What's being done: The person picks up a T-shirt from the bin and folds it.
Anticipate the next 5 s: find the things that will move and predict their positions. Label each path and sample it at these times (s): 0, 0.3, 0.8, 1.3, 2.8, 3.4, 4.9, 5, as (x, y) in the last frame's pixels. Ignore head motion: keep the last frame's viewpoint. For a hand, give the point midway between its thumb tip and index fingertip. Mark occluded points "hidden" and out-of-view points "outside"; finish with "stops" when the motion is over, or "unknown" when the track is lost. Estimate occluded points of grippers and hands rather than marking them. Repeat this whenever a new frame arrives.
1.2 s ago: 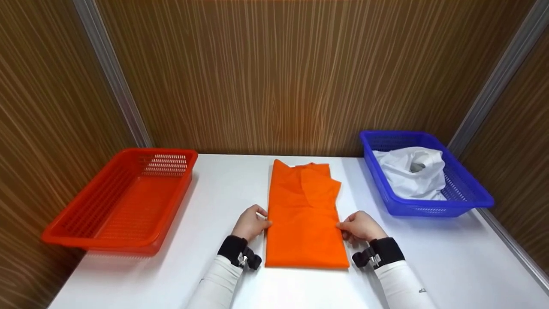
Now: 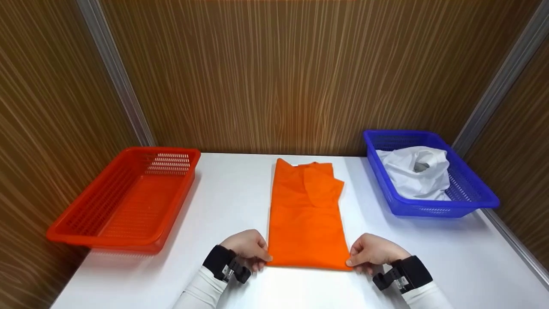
orange T-shirt: (307, 215) (307, 216) (307, 215) (306, 214) (313, 244) (307, 229) stops
left hand: (272, 260) (273, 258) (302, 258) (298, 254) (277, 246) (284, 202) (272, 192) (269, 191)
right hand: (356, 264) (354, 260) (324, 252) (323, 256) (361, 256) (334, 201) (347, 205) (349, 204)

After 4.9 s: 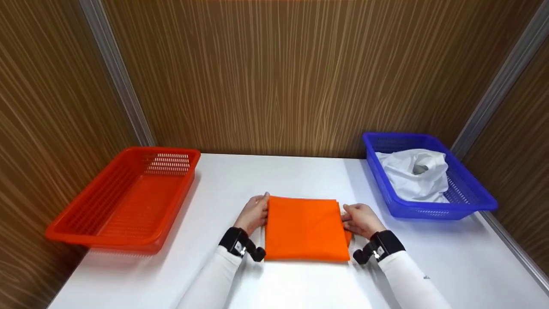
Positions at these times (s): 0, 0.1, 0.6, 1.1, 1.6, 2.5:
orange T-shirt: (306, 228) (306, 228) (305, 228) (305, 228) (305, 212) hidden
left hand: (271, 192) (269, 192) (309, 262) (305, 265) (303, 242) unknown
right hand: (347, 206) (349, 206) (314, 257) (319, 264) (318, 242) unknown

